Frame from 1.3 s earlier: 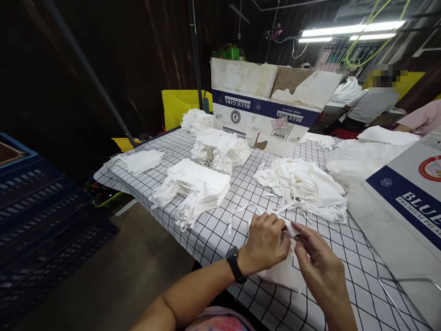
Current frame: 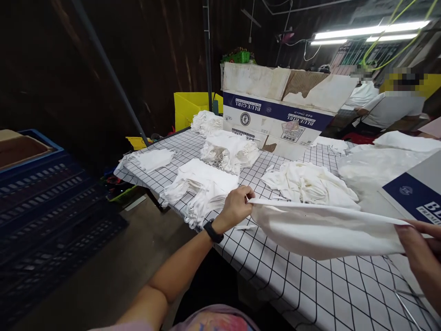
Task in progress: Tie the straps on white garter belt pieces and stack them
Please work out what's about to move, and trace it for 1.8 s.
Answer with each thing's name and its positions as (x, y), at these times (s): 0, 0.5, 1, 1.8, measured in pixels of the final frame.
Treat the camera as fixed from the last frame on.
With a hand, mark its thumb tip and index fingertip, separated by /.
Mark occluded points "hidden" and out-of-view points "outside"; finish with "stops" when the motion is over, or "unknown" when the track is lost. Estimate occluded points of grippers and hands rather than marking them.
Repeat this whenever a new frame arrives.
white garter belt piece with straps: (324, 230) (318, 230) (308, 227) (283, 240)
left hand: (249, 204)/(254, 201) (261, 200)/(255, 195) (258, 198)/(260, 191) (253, 254)/(249, 242)

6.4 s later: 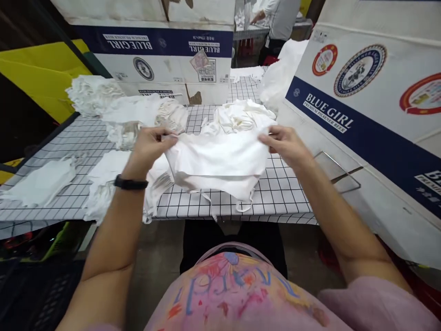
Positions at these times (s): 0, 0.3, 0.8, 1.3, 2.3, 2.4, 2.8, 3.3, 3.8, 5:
white garter belt piece with straps: (219, 162) (217, 166) (218, 165) (220, 165) (222, 165) (221, 165) (222, 165) (234, 158) stops
left hand: (177, 141)/(177, 138) (235, 180)/(232, 182) (255, 189)/(255, 192) (264, 187)/(263, 190) (191, 158)/(192, 153) (189, 156)/(190, 149) (191, 159)/(193, 154) (185, 146)/(181, 143) (176, 144)/(181, 136) (179, 150)/(176, 144)
right hand: (256, 137)/(258, 138) (252, 167)/(253, 170) (264, 183)/(266, 187) (265, 184)/(268, 187) (246, 150)/(249, 153) (245, 151)/(247, 152) (250, 147)/(251, 147) (267, 141)/(271, 138) (273, 140)/(281, 132) (268, 142)/(270, 135)

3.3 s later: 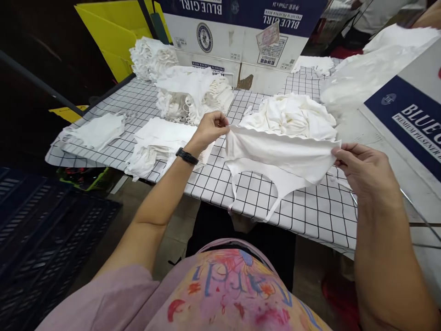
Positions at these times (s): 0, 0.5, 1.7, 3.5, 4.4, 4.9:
white garter belt piece with straps: (279, 159) (287, 160) (286, 162) (300, 261) (261, 179) (259, 181)
left hand: (229, 131)/(227, 126) (224, 127)/(233, 120) (225, 134)/(224, 126) (200, 190)/(197, 185) (273, 193)/(283, 185) (295, 215)/(300, 196)
right hand: (329, 151)/(333, 148) (354, 153)/(361, 145) (345, 153)/(345, 145) unknown

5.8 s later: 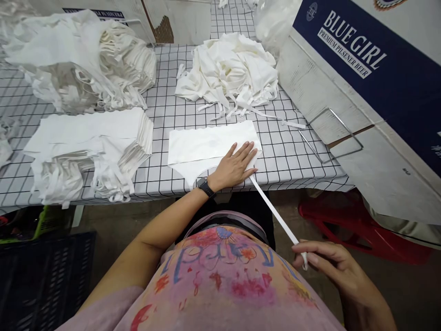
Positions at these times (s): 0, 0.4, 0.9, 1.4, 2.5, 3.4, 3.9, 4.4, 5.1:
left hand: (257, 170)/(258, 150) (257, 170)/(259, 150) (232, 158)/(236, 154) (232, 154)/(232, 155) (233, 149)/(231, 155) (232, 149)/(230, 158) (233, 150)/(230, 161) (233, 151)/(232, 158) (181, 161)/(187, 159)
right hand: (304, 253)/(291, 251) (281, 198)/(275, 194) (263, 173)/(260, 171) (246, 159)/(245, 163) (230, 152)/(234, 159) (234, 151)/(236, 156) (236, 150)/(237, 155) (241, 155)/(245, 162) (219, 202)/(215, 196)

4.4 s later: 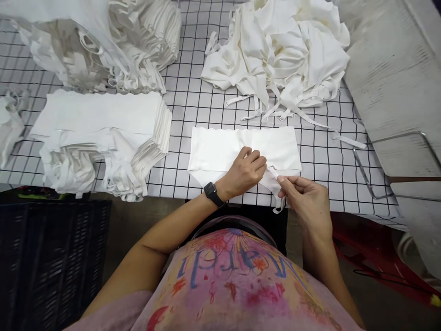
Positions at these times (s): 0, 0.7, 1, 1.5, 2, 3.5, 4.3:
white garter belt piece with straps: (245, 156) (248, 164) (248, 162) (245, 169) (246, 169) (243, 167) (244, 161)
left hand: (264, 165)/(259, 171) (202, 173)/(209, 170) (202, 182)/(216, 178) (210, 182)/(216, 176) (220, 187)/(216, 176) (239, 231)/(243, 227) (222, 168)/(225, 170)
right hand: (277, 176)/(277, 182) (238, 222)/(233, 210) (207, 212)/(206, 207) (237, 246)/(238, 251) (273, 274)/(264, 254) (242, 202)/(244, 199) (231, 183)/(233, 191)

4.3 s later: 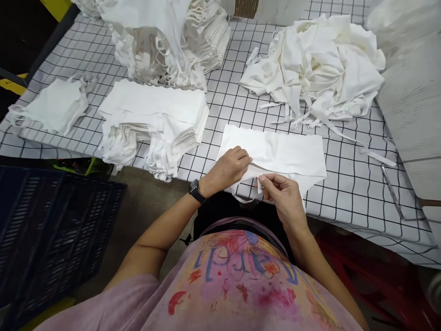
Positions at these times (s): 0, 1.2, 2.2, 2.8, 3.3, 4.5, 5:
left hand: (248, 163)/(250, 166) (251, 160)/(249, 165) (251, 161)/(248, 165) (247, 161)/(246, 169) (228, 161)/(244, 159) (229, 139)/(227, 120) (228, 134)/(226, 132)
right hand: (259, 176)/(257, 184) (254, 162)/(254, 170) (252, 162)/(256, 172) (247, 164)/(253, 174) (294, 161)/(290, 150) (314, 150)/(318, 147) (313, 148)/(319, 142)

